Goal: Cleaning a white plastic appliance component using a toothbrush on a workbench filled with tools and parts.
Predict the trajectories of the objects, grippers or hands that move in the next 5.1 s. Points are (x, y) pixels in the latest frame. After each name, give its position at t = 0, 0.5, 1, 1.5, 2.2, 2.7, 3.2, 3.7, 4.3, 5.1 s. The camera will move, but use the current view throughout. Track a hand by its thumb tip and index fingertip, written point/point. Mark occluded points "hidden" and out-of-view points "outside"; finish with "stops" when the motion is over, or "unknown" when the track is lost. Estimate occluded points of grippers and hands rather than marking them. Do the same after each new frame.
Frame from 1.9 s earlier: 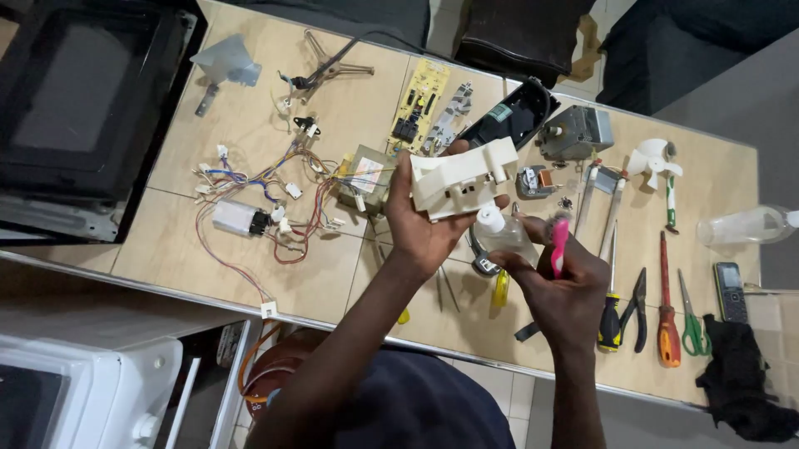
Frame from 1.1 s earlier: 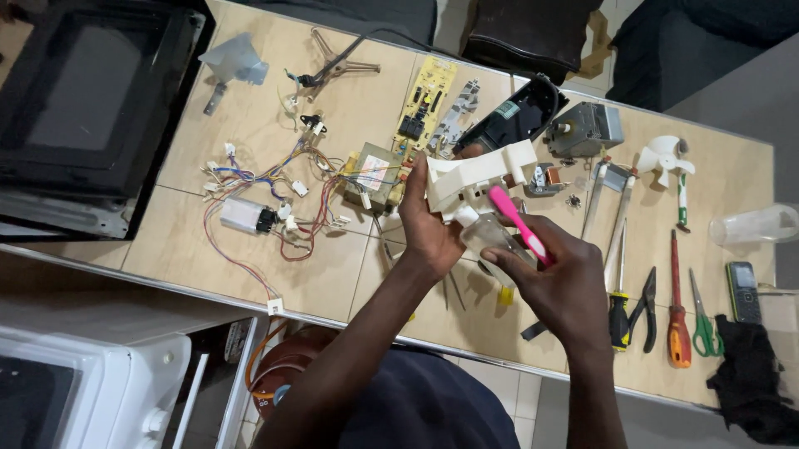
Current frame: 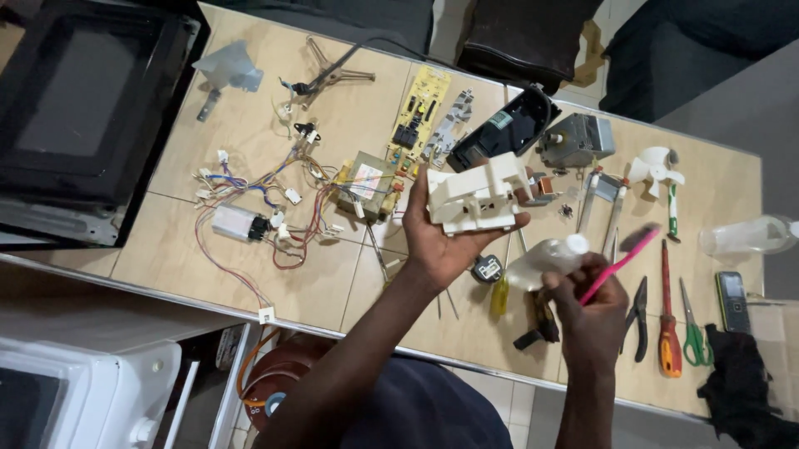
white plastic appliance component: (476, 197) (462, 199) (463, 196) (461, 196) (447, 201) (450, 194) (467, 201) (467, 198) (467, 199) (454, 196)
pink toothbrush: (618, 264) (603, 255) (624, 265) (566, 273) (506, 262) (491, 257) (462, 248) (445, 251) (462, 239) (454, 245)
small clear bottle with white cap: (546, 262) (563, 254) stops
left hand: (420, 171)/(489, 162) (406, 169)/(468, 158) (410, 166)/(471, 160) (410, 171)/(477, 168) (395, 176)/(461, 171) (397, 169)/(473, 166) (414, 177)/(475, 169) (411, 175)/(471, 172) (409, 174)/(467, 166) (399, 175)/(457, 171)
right hand: (547, 276)/(565, 263) (555, 257)/(580, 252) (569, 264)/(603, 259) (567, 305)/(550, 311) (518, 290)/(506, 295) (512, 297)/(503, 290) (477, 272)/(470, 257) (466, 291)/(456, 271) (471, 264)/(465, 248) (482, 288)/(466, 264)

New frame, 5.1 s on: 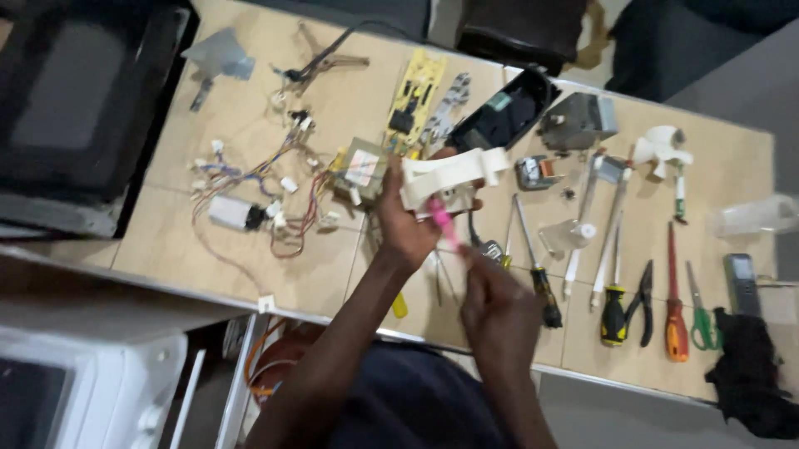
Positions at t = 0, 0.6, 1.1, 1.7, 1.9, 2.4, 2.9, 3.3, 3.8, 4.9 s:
white plastic appliance component: (449, 180) (449, 182) (446, 175) (451, 179) (446, 176) (439, 179) (442, 176) (440, 172) (434, 169) (419, 173)
pink toothbrush: (449, 229) (450, 223) (423, 226) (428, 221) (423, 224) (439, 220) (442, 219) (447, 232) (414, 227) (424, 235)
left hand: (393, 159)/(453, 154) (389, 154)/(438, 150) (387, 156)/(455, 146) (398, 155)/(434, 152) (385, 154)/(433, 151) (377, 157)/(431, 149) (383, 157)/(414, 145) (379, 148)/(434, 140) (368, 153)/(427, 142) (357, 153)/(422, 146)
right hand: (478, 272)/(462, 248) (463, 248)/(457, 235) (445, 265)/(434, 241) (447, 249)/(433, 230) (439, 253)/(430, 234) (460, 252)/(447, 229) (463, 253)/(450, 232) (470, 263)/(462, 245) (429, 261)/(422, 237) (450, 268)/(438, 246)

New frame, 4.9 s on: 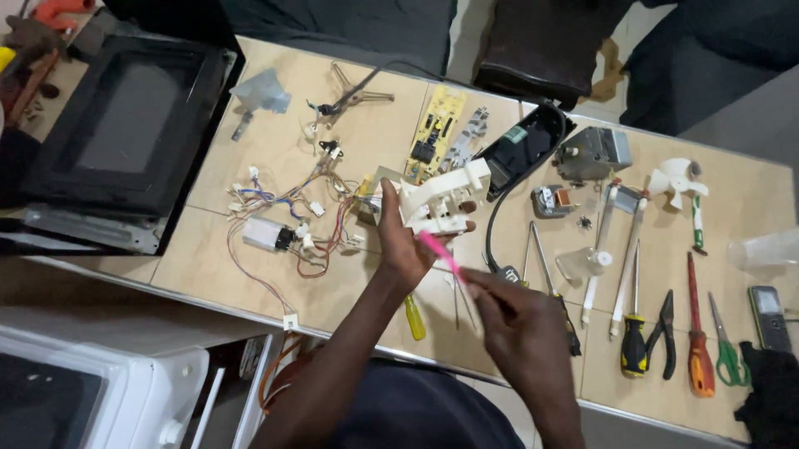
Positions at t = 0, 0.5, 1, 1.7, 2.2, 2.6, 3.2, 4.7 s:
white plastic appliance component: (442, 201) (438, 205) (447, 207) (440, 210) (430, 214) stops
pink toothbrush: (447, 258) (445, 254) (464, 269) (471, 278) (471, 274) stops
left hand: (386, 181)/(445, 176) (385, 185)/(452, 176) (391, 182)/(459, 178) (383, 188)/(450, 182) (373, 192)/(436, 181) stops
right hand: (471, 291)/(460, 270) (461, 292)/(454, 269) (491, 304)/(479, 286) (496, 315)/(483, 293) (495, 306)/(482, 287) (493, 306)/(480, 285) stops

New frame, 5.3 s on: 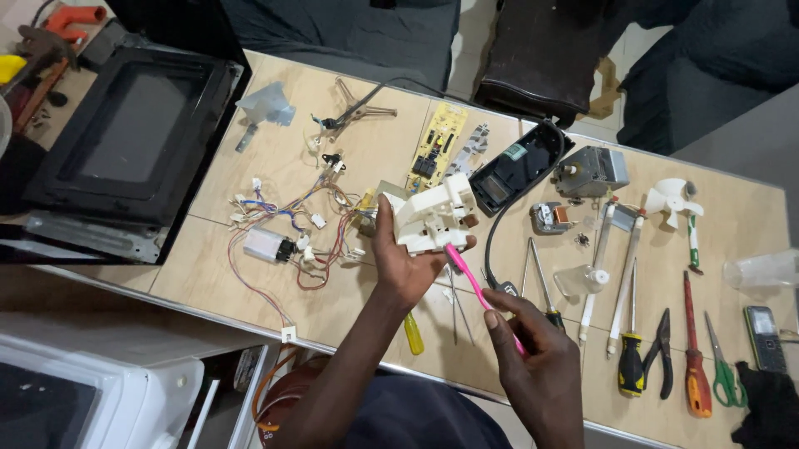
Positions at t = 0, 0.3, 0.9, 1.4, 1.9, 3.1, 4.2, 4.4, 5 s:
white plastic appliance component: (432, 217) (445, 222) (444, 221) (438, 221) (428, 222) (413, 214) (463, 235) (475, 236) (464, 249)
pink toothbrush: (474, 284) (472, 284) (440, 274) (469, 260) (455, 263) (490, 288) (547, 203) (533, 203) (527, 216)
left hand: (381, 200)/(445, 191) (391, 201)/(450, 198) (390, 199)/(448, 194) (386, 201)/(447, 193) (376, 202)/(436, 196) (362, 194)/(426, 184) (361, 228)/(438, 233) (372, 229)/(438, 230) (393, 225)/(451, 222)
right hand: (490, 314)/(485, 295) (484, 312)/(481, 290) (456, 309)/(450, 285) (485, 292)/(480, 272) (468, 295)/(463, 276) (510, 319)/(502, 301) (521, 221)/(498, 234) (531, 222)/(498, 247) (513, 226)/(484, 257)

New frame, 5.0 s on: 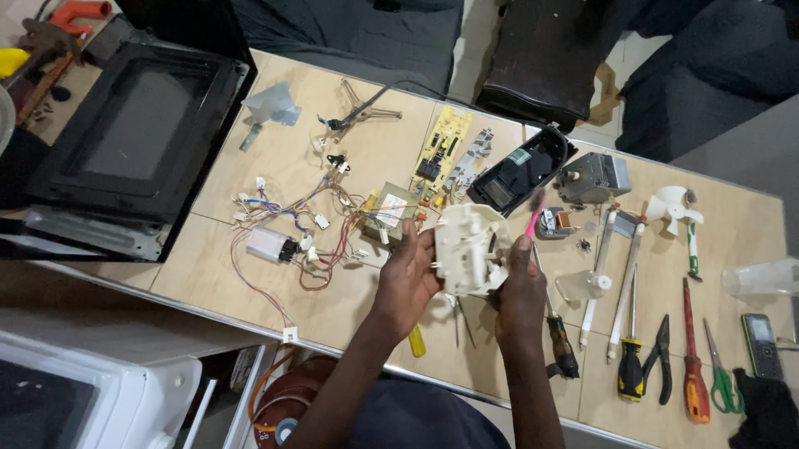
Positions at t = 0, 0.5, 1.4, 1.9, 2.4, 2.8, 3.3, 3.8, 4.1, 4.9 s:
white plastic appliance component: (471, 249) (455, 246) (454, 250) (463, 246) (465, 250) (464, 255) (465, 253) (462, 238) (462, 234) (456, 237)
pink toothbrush: (533, 218) (535, 230) (473, 228) (444, 265) (461, 242) (451, 260) (450, 259) (429, 265) (447, 270) (452, 226)
left hand: (401, 224)/(457, 223) (399, 206)/(433, 227) (403, 209)/(438, 211) (392, 201)/(417, 211) (411, 203)/(458, 230) (401, 208)/(425, 222) (391, 199)/(432, 214) (388, 194)/(434, 207) (391, 183)/(448, 199) (378, 189)/(415, 193)
right hand: (520, 228)/(490, 258) (548, 266)/(518, 256) (490, 281)/(488, 247) (473, 319)/(464, 284) (478, 291)/(478, 256) (470, 312)/(466, 278) (469, 306)/(463, 277) (449, 308)/(445, 283) (468, 316)/(465, 290) (472, 278)/(469, 248)

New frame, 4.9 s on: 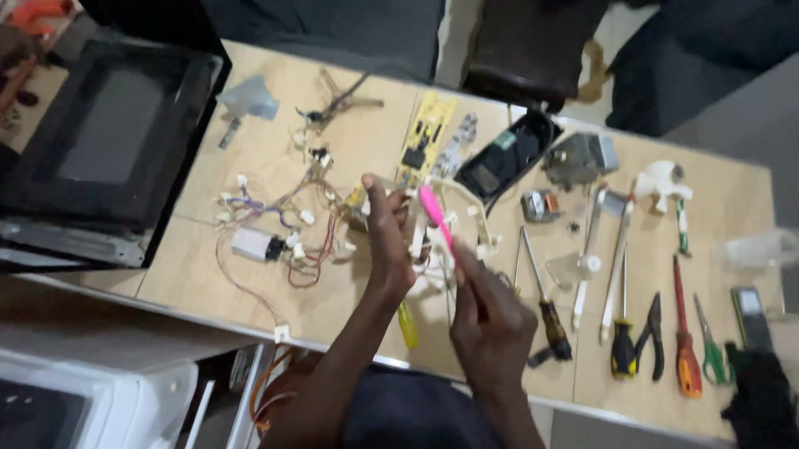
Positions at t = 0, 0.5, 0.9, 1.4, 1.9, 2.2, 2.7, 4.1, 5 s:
white plastic appliance component: (447, 232) (456, 233) (448, 232) (447, 238) (444, 250) (442, 261) (437, 260) (425, 247) (424, 246)
pink toothbrush: (441, 222) (417, 249) (434, 248) (435, 240) (490, 199) (458, 227) (478, 217) (452, 240) (530, 250)
left hand: (365, 186)/(406, 188) (380, 192)/(394, 196) (368, 191)/(416, 196) (365, 191)/(413, 199) (365, 198)/(425, 202) (361, 192)/(430, 212) (374, 198)/(427, 214) (360, 199)/(409, 211) (389, 201)/(398, 204)
right hand: (463, 274)/(458, 244) (439, 296)/(433, 268) (457, 289)/(449, 256) (467, 284)/(453, 256) (509, 240)/(501, 218) (488, 262)/(476, 240) (511, 259)/(505, 228) (464, 287)/(466, 255) (526, 280)/(535, 249)

